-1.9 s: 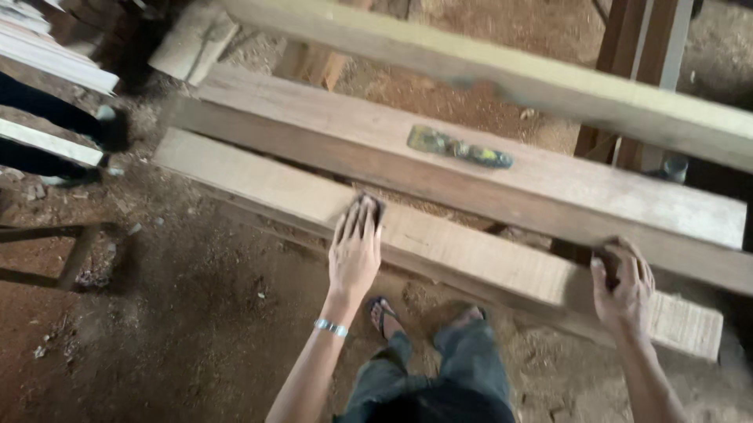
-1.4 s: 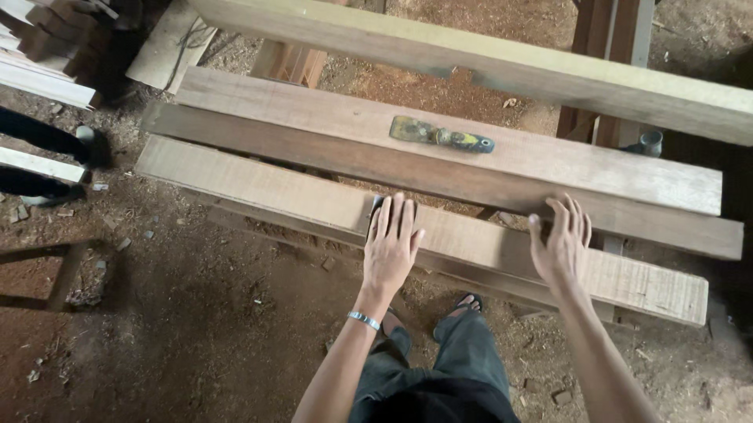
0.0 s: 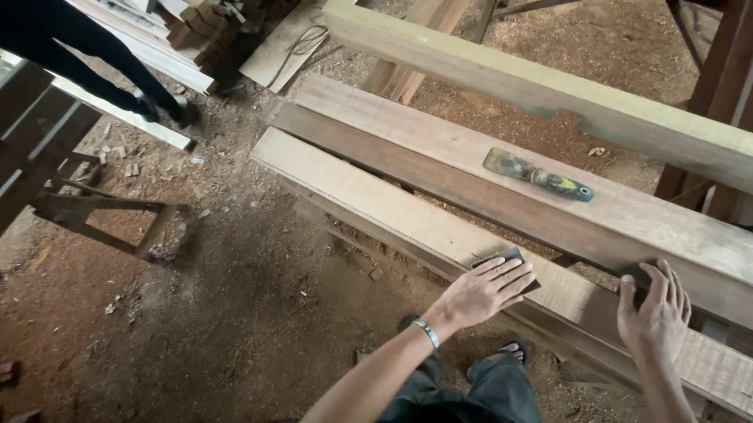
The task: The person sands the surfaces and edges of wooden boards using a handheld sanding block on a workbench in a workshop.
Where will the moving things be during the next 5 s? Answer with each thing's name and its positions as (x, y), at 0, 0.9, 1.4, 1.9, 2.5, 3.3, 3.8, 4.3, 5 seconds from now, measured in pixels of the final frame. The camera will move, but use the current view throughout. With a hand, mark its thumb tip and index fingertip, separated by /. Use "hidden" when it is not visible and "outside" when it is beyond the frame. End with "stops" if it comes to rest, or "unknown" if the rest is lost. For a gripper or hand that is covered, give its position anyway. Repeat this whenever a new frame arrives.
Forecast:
dark sanding block: (508, 271) (486, 235) (491, 236) (481, 239) (493, 246) (496, 277) (535, 296) (500, 253) (552, 293)
left hand: (519, 298)/(531, 272) (507, 261)/(504, 235) (510, 262)/(510, 236) (495, 261)/(497, 238) (501, 266)/(504, 242) (502, 285)/(506, 283) (544, 307)/(553, 288) (510, 276)/(511, 248) (552, 319)/(559, 292)
right hand: (627, 278)/(647, 266) (626, 279)/(651, 265) (639, 273)/(666, 257) (644, 276)/(670, 262) (638, 280)/(663, 265) stops

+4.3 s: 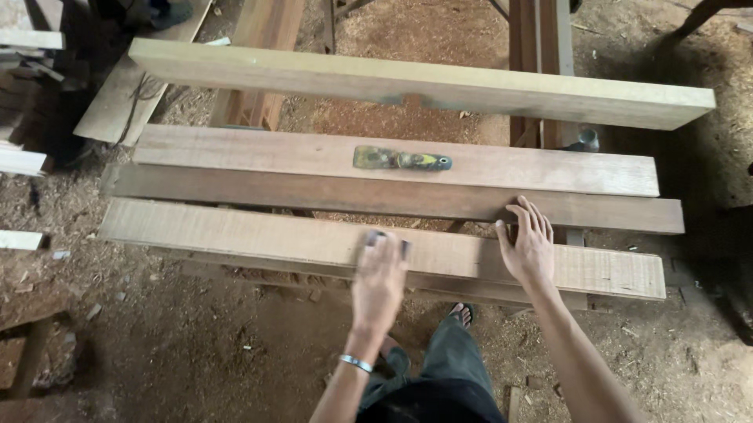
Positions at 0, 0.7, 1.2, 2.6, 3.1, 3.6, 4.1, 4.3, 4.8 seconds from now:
dark sanding block: (386, 246) (439, 265) (375, 236) (331, 219) (223, 217) (165, 219) (182, 231) (152, 220) (184, 229)
left hand: (401, 263)/(393, 238) (446, 288)/(443, 262) (393, 248)/(382, 223) (339, 236)/(329, 215) (239, 224)/(235, 211) (184, 227)/(171, 211) (197, 248)/(188, 226) (180, 226)/(163, 211) (192, 253)/(188, 222)
right hand: (500, 223)/(514, 205) (498, 226)/(511, 207) (497, 228)/(509, 206) (423, 230)/(431, 201) (419, 226)/(430, 206) (423, 228)/(433, 211) (411, 222)/(425, 201) (409, 228)/(432, 195) (428, 229)/(440, 198)

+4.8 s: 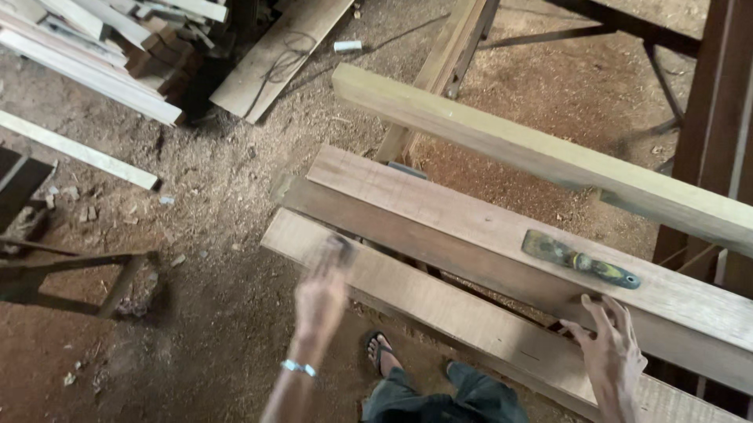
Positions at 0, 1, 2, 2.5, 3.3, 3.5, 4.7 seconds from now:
dark sanding block: (338, 249) (340, 255) (311, 240) (373, 262) (300, 220) (348, 225) (314, 207)
left hand: (337, 274)/(343, 244) (353, 272)/(346, 251) (327, 261)/(322, 239) (364, 282)/(367, 261) (314, 234)/(310, 217) (358, 238)/(354, 240) (328, 218)/(319, 204)
right hand: (562, 324)/(586, 298) (490, 288)/(481, 249) (525, 318)/(531, 290) (528, 319)/(539, 297) (529, 318)/(537, 295) (529, 319)/(537, 298) (480, 346)/(493, 299)

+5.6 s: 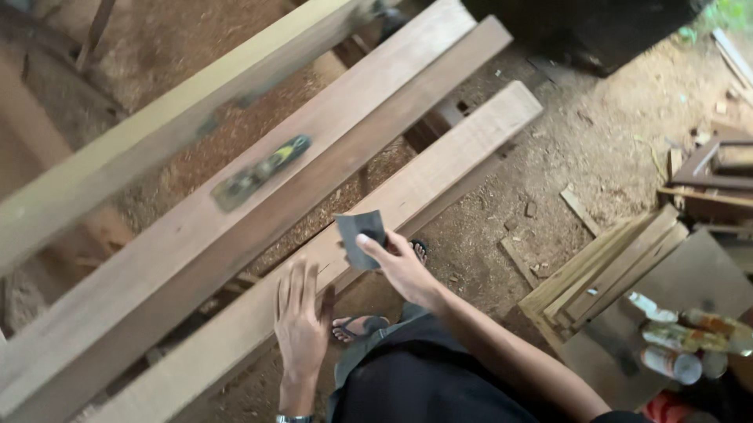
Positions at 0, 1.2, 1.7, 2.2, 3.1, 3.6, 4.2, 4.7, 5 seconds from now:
dark sanding block: (362, 239) (568, 143) (574, 129) (562, 165) (504, 245) (456, 213) (436, 226) (438, 207) (430, 218)
pale wooden board with rebated edge: (312, 273) (390, 201) (370, 213) (362, 226) (316, 257) (333, 280) (312, 290) (295, 296) (295, 300)
left hand: (331, 286)/(312, 265) (439, 200)/(419, 161) (419, 212)/(398, 170) (401, 212)/(379, 191) (313, 287)/(275, 242) (308, 323)/(269, 305) (293, 331)/(253, 309) (286, 331)/(247, 311) (284, 332)/(246, 308)
right hand: (362, 241)/(349, 235) (569, 133)/(564, 125) (577, 122)/(568, 116) (567, 155)/(560, 149) (491, 243)/(509, 234) (433, 222)/(448, 198) (436, 224)/(446, 193) (441, 211)/(450, 179) (434, 213)/(439, 187)

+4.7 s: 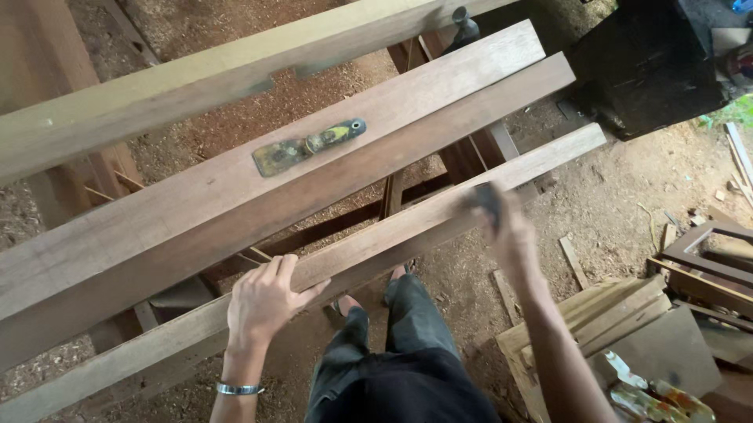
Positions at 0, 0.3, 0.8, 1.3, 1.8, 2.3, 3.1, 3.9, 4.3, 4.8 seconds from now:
dark sanding block: (486, 206) (477, 214) (465, 220) (456, 215) (477, 192) (486, 210) (533, 175) (459, 202) (462, 181) (474, 178)
pale wooden board with rebated edge: (329, 261) (328, 265) (334, 261) (345, 250) (354, 250) (454, 233) (450, 223) (384, 244) (346, 246) (353, 247)
left hand: (330, 287)/(292, 262) (328, 287)/(293, 259) (326, 283)/(293, 255) (322, 276)/(287, 263) (323, 276)/(297, 252) (439, 244)/(425, 198) (458, 234)/(442, 206) (425, 225)/(424, 212) (418, 221)/(416, 200) (428, 224)/(419, 199)
right hand: (487, 210)/(505, 183) (481, 210)/(494, 188) (474, 219)/(477, 203) (452, 222)/(461, 191) (472, 212)/(475, 184) (483, 225)/(476, 199) (521, 192)/(511, 185) (455, 234)/(439, 200) (458, 205)/(452, 177) (473, 200)/(469, 177)

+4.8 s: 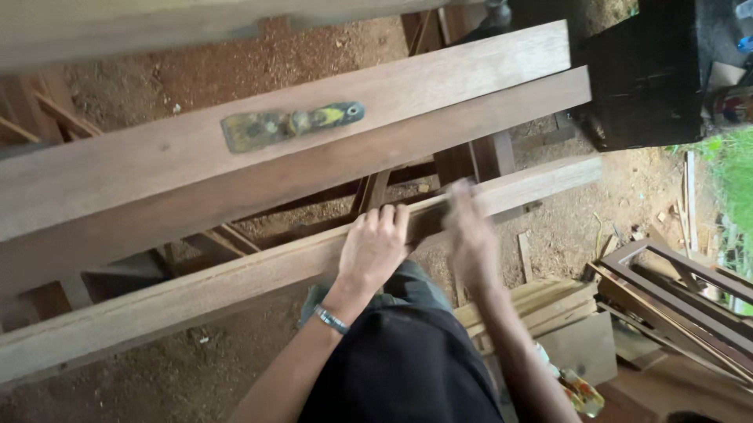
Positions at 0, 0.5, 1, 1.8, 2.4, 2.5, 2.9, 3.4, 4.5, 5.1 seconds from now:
dark sanding block: (461, 197) (470, 210) (503, 214) (540, 184) (587, 201) (622, 183) (608, 194) (597, 185) (633, 180) (617, 176)
pale wooden board with rebated edge: (312, 258) (366, 249) (409, 253) (428, 262) (444, 256) (444, 253) (465, 259) (469, 233) (464, 218) (460, 224)
left hand: (401, 236)/(398, 209) (421, 247)/(409, 211) (439, 245)/(420, 211) (444, 244)/(425, 212) (450, 247)/(430, 213) (451, 247)/(431, 216) (461, 246)/(438, 219) (581, 211)/(570, 170) (571, 193)/(569, 162) (572, 187)/(566, 164)
right hand: (455, 221)/(457, 195) (476, 224)/(480, 199) (499, 226)/(505, 199) (530, 202)/(538, 179) (589, 205)/(586, 190) (601, 193)/(601, 179) (602, 194)/(599, 182) (607, 189)/(595, 177) (616, 176)/(622, 155) (603, 176)/(606, 155)

